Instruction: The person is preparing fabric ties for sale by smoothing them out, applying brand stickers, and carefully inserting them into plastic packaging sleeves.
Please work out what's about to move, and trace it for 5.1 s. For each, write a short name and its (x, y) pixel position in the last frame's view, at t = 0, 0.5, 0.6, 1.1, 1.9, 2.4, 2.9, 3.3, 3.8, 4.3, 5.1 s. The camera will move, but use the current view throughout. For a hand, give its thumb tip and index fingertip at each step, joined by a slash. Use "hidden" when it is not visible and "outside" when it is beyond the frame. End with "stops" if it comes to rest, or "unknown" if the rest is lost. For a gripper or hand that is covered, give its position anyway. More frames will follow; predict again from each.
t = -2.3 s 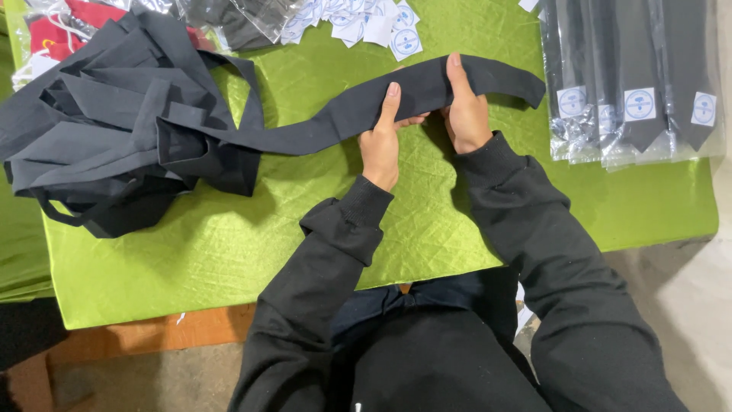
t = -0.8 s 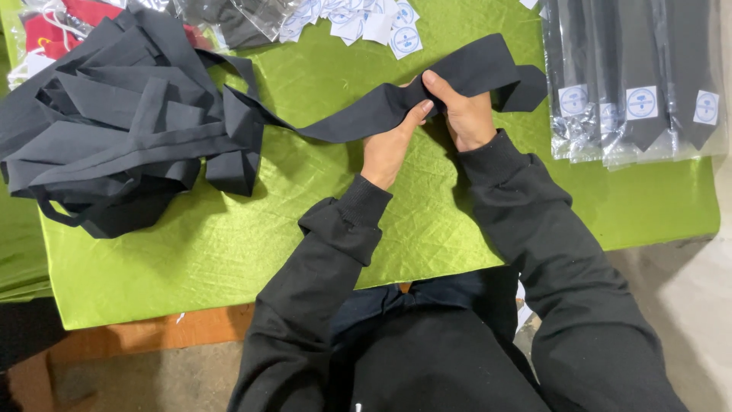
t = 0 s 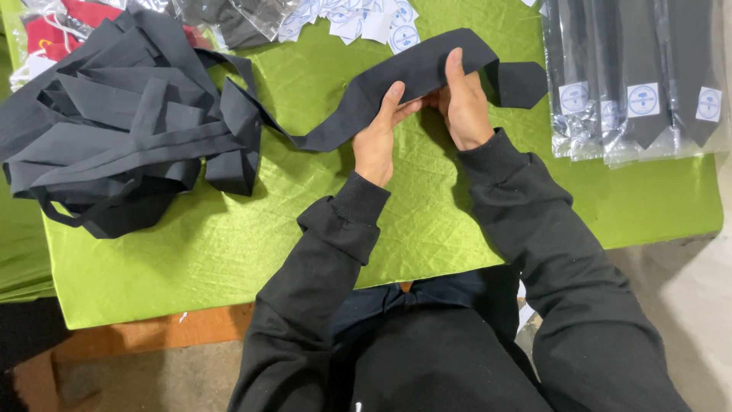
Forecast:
dark grey fabric necktie: (368, 94) (367, 97) (368, 97) (369, 105) (361, 95) (359, 96) (357, 102) (359, 106) (358, 106) (352, 99) (359, 104)
left hand: (404, 86)/(410, 89) (391, 85)/(386, 79) (389, 85)/(385, 79) (407, 91)/(405, 80) (381, 81)/(385, 73) (383, 82)/(390, 73) (390, 86)/(388, 80) (397, 89)/(393, 74) (401, 90)/(400, 74) (380, 82)/(377, 66) (390, 85)/(398, 68)
right hand: (443, 62)/(419, 65) (447, 59)/(434, 50) (443, 67)/(427, 61) (439, 62)/(445, 54) (424, 76)/(421, 66) (422, 73)/(423, 90) (409, 88)/(413, 69) (453, 60)/(446, 47) (458, 53)/(464, 36) (450, 58)/(412, 73) (432, 70)/(431, 59)

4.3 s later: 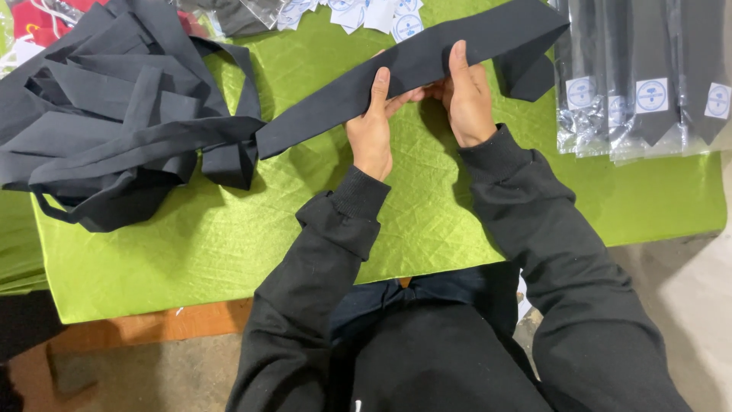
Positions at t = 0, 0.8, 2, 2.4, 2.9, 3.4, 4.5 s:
dark grey fabric necktie: (355, 92) (361, 97) (358, 96) (361, 96) (367, 97) (378, 99) (376, 94)
left hand: (384, 74)/(381, 58) (394, 77)/(402, 60) (387, 75)/(393, 57) (393, 76)/(401, 62) (387, 74)/(399, 61) (410, 81)/(422, 63) (390, 76)/(395, 56)
right hand: (457, 50)/(416, 65) (437, 62)/(436, 51) (444, 57)/(433, 48) (447, 57)/(427, 48) (445, 61)/(443, 46) (482, 40)/(462, 38) (429, 72)/(425, 61)

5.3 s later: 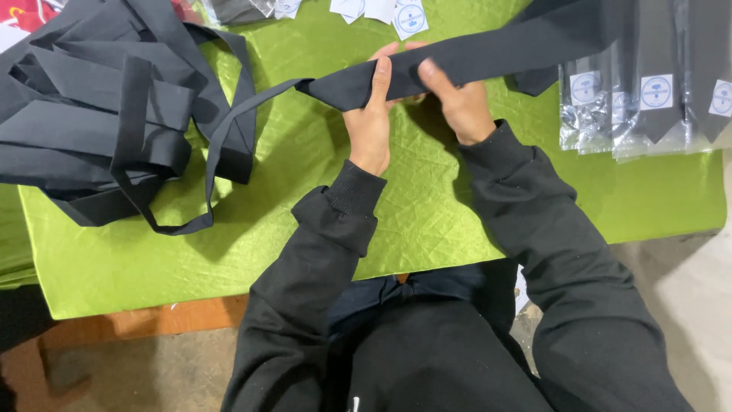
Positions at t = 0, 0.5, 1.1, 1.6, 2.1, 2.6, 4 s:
dark grey fabric necktie: (400, 73) (422, 73) (419, 70) (412, 69) (428, 75) (430, 76) (418, 75)
left hand: (382, 64)/(392, 46) (404, 72)/(405, 47) (392, 68)/(374, 36) (379, 65)/(342, 30) (408, 77)/(388, 34) (412, 77)/(393, 33) (399, 74)/(369, 32)
right hand: (446, 49)/(421, 52) (459, 40)/(448, 44) (455, 44)/(435, 45) (432, 56)/(419, 60) (451, 41)/(421, 60) (471, 37)/(419, 61) (446, 46)/(426, 54)

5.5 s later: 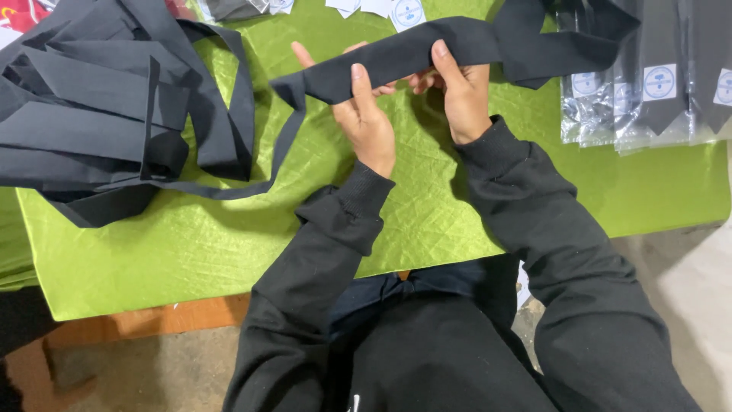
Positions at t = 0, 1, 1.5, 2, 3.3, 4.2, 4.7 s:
dark grey fabric necktie: (398, 55) (388, 50) (392, 65) (410, 45) (420, 73) (410, 71) (408, 76)
left hand: (355, 69)/(318, 52) (123, 84)/(124, 86) (22, 92)/outside (425, 85)/(367, 42) (399, 80)/(409, 57) (380, 74)/(392, 52) (380, 74)/(387, 57)
right hand: (437, 43)/(419, 61) (469, 25)/(446, 62) (468, 23)/(446, 59) (457, 27)/(434, 34) (441, 40)/(444, 38) (426, 58)/(417, 46) (429, 54)/(423, 53)

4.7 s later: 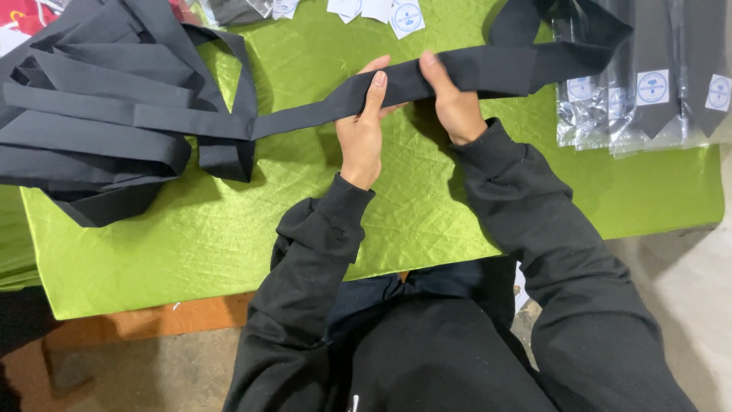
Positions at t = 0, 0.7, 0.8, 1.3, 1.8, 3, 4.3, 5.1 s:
dark grey fabric necktie: (407, 80) (424, 76) (418, 79) (405, 68) (398, 68) (403, 67) (419, 81) (438, 66)
left hand: (379, 78)/(386, 61) (395, 90)/(398, 69) (391, 89)/(394, 67) (369, 82)/(367, 58) (354, 79)/(363, 55) (363, 79)/(372, 64) (400, 92)/(386, 62) (379, 84)/(368, 61)
right hand: (427, 59)/(421, 58) (458, 40)/(448, 31) (444, 51)/(434, 44) (428, 62)/(400, 81) (428, 59)/(407, 88) (432, 55)/(404, 81) (443, 50)/(436, 67) (427, 61)/(406, 81)

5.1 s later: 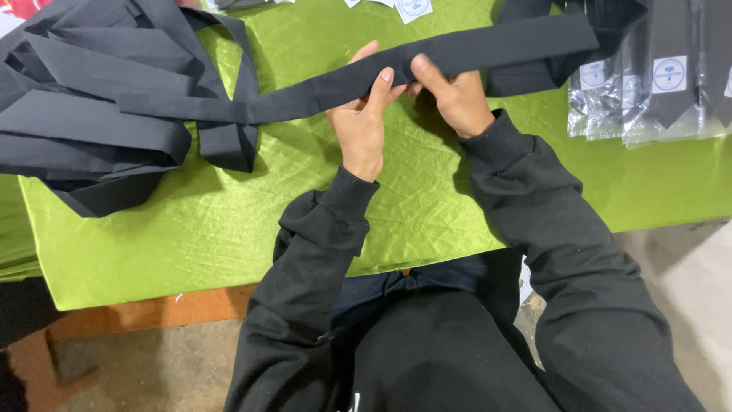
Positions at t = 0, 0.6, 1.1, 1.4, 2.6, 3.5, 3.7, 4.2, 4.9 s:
dark grey fabric necktie: (446, 53) (455, 60) (466, 56) (468, 57) (484, 53) (481, 57) (482, 56) (492, 48) (496, 55)
right hand: (434, 47)/(412, 69) (425, 55)/(419, 78) (448, 40)/(426, 65) (426, 54)/(423, 74) (434, 43)/(418, 65) (417, 62)/(414, 86) (419, 61)/(410, 78) (444, 45)/(420, 53) (430, 50)/(417, 72)

